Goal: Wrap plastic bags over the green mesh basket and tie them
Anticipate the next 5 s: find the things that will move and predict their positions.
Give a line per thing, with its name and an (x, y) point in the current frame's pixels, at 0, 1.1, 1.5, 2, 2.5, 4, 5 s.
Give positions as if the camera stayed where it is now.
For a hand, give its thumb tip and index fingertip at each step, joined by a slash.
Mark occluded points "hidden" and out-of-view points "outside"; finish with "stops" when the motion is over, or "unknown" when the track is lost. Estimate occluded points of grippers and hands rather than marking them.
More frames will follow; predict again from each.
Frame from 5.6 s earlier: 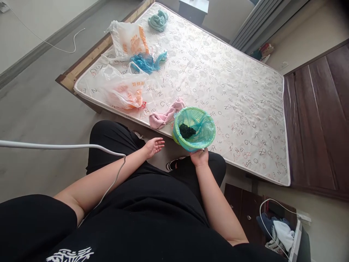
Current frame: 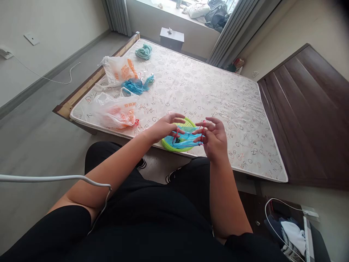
blue plastic bag with red drawstring: (183, 138) (182, 141) (182, 140) (184, 138) (184, 139) (173, 134) (175, 134)
left hand: (180, 128)/(185, 118) (187, 136)/(187, 122) (187, 134)/(185, 124) (178, 136)/(177, 129) (189, 150)/(189, 123) (164, 136)/(166, 131) (169, 144)/(167, 145)
right hand: (203, 129)/(207, 119) (183, 138)/(183, 128) (201, 128)/(190, 128) (222, 121)/(212, 124) (207, 117)/(201, 123) (205, 148)/(204, 146) (203, 140)/(203, 146)

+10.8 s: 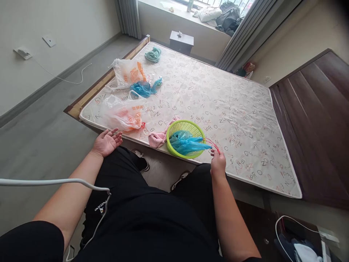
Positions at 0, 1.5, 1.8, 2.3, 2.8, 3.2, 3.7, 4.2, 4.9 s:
blue plastic bag with red drawstring: (187, 143) (189, 145) (187, 147) (186, 145) (184, 149) (180, 148) (183, 145) (182, 146) (188, 139)
left hand: (109, 130)/(117, 129) (182, 124)/(179, 128) (172, 125)/(169, 127) (157, 118)/(154, 122) (167, 121)/(167, 122) (169, 123)/(167, 124) (169, 136)/(155, 128) (167, 138)/(167, 147) (131, 109)/(142, 107)
right hand: (214, 145)/(213, 150) (253, 132)/(238, 136) (235, 133)/(226, 130) (229, 137)/(224, 135) (214, 145)/(211, 144) (193, 157)/(190, 157) (199, 146)/(195, 141) (196, 151)/(195, 156) (256, 141)/(253, 130)

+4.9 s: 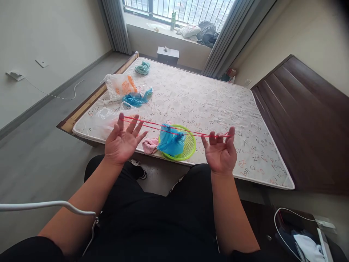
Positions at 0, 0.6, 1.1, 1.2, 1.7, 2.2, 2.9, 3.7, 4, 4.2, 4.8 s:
blue plastic bag with red drawstring: (172, 141) (177, 152) (172, 148) (171, 150) (173, 154) (173, 154) (171, 150) (171, 151) (171, 151) (171, 151) (171, 154)
left hand: (120, 119)/(130, 116) (179, 142)/(174, 140) (176, 146)/(174, 157) (174, 144)/(174, 155) (170, 144)/(177, 152) (169, 144)/(167, 156) (172, 151)/(170, 163) (172, 153)/(171, 164) (172, 154)/(170, 166) (172, 156)/(170, 166) (163, 150)/(162, 161)
right hand: (230, 137)/(227, 128) (184, 146)/(183, 144) (175, 157)/(174, 157) (175, 155)/(176, 153) (180, 148)/(179, 150) (182, 150)/(181, 155) (176, 158)/(176, 154) (176, 155)/(175, 154) (176, 156)/(174, 155) (175, 157)/(174, 155) (191, 149)/(192, 148)

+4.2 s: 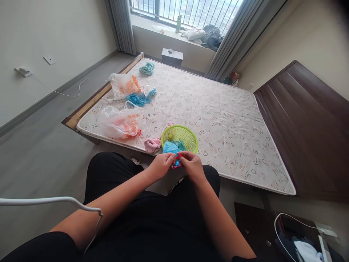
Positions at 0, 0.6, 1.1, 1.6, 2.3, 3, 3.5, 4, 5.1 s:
green mesh basket: (179, 142) (179, 142) (179, 142) (179, 142) (179, 142) (179, 142) (179, 142) (179, 142) (171, 156)
blue plastic bag with red drawstring: (173, 151) (173, 153) (175, 152) (180, 137) (151, 95) (149, 116) stops
pink cloth: (153, 145) (153, 145) (153, 145) (153, 145) (153, 145) (156, 144) (163, 141) hidden (164, 153)
left hand: (175, 155)/(173, 165) (166, 149)/(165, 160) (157, 148)/(156, 157) (149, 154)/(149, 155) (148, 158)/(148, 159) (145, 161)/(144, 164) (152, 164)/(150, 168) (158, 161)/(167, 161) (160, 168)/(153, 154)
right hand: (178, 156)/(177, 154) (194, 149)/(194, 148) (199, 151)/(202, 146) (187, 126)/(185, 124) (152, 100)/(151, 97) (149, 154)/(150, 154) (176, 137)/(178, 133) unknown

